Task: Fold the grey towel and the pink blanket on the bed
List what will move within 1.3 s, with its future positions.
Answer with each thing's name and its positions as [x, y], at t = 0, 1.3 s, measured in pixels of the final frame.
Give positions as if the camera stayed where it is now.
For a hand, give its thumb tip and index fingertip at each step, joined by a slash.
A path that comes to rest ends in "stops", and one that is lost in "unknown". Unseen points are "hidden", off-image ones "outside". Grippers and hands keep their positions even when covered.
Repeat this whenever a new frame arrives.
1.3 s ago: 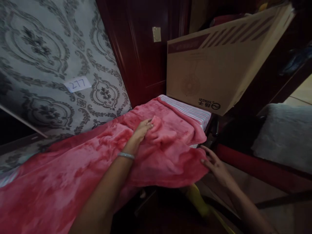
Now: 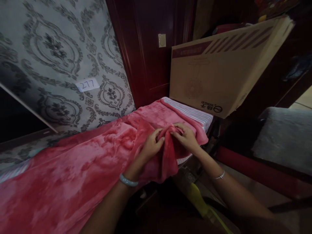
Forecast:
pink fleece blanket: [108, 159] [99, 165]
left hand: [164, 139]/[167, 131] [119, 162]/[123, 150]
right hand: [170, 131]/[170, 128] [195, 106]/[197, 107]

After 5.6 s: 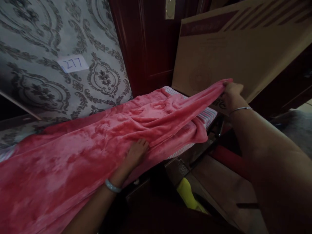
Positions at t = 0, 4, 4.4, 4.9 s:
pink fleece blanket: [107, 148] [84, 142] [100, 146] [107, 145]
right hand: [222, 85]/[230, 82] [207, 30]/[207, 23] [190, 99]/[193, 99] [193, 107]/[195, 108]

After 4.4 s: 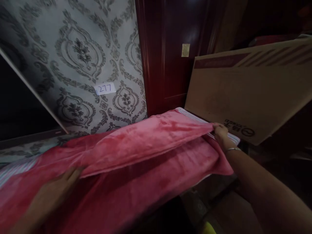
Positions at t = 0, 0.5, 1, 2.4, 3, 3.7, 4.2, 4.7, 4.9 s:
pink fleece blanket: [119, 166] [121, 163] [127, 164] [145, 151] [146, 150] [148, 150] [151, 149] [150, 151] [152, 149]
right hand: [210, 122]/[214, 123] [214, 131]/[215, 132] [213, 135]/[214, 133] [211, 139]/[209, 136] [225, 136]/[223, 136] [213, 133]/[211, 133] [216, 130]/[213, 134] [214, 134]/[213, 136] [214, 134]/[213, 136]

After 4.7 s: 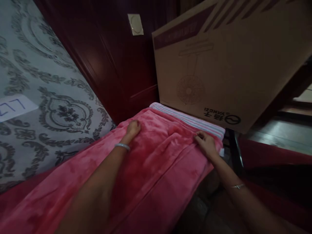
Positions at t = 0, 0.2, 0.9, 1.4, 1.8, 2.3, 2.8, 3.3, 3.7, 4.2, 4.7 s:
pink fleece blanket: [115, 189] [119, 182] [135, 168] [130, 181] [125, 189] [115, 190] [121, 184] [128, 177] [132, 177] [128, 183] [101, 209]
left hand: [140, 125]/[141, 124] [143, 120]/[142, 122] [142, 108]/[141, 109] [142, 116]/[140, 118] [126, 127]/[124, 129] [119, 127]/[117, 128] [133, 122]/[131, 123] [145, 112]/[146, 109] [151, 112]/[152, 111] [144, 120]/[144, 116] [104, 166]/[107, 160]
right hand: [194, 136]/[194, 138] [194, 137]/[194, 138] [195, 135]/[197, 134] [197, 137]/[196, 132] [197, 137]/[196, 133] [195, 132]/[195, 126] [196, 132]/[194, 130] [200, 130]/[199, 124] [204, 132]/[204, 126] [205, 134]/[204, 128] [205, 136]/[204, 131]

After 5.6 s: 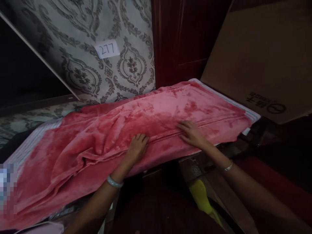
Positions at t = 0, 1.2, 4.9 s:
pink fleece blanket: [129, 130] [128, 144] [80, 152]
left hand: [146, 143]/[149, 140] [33, 205]/[35, 201] outside

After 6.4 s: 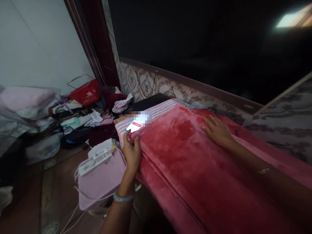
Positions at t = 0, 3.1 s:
pink fleece blanket: [219, 179] [288, 227]
right hand: [199, 123]/[200, 116] outside

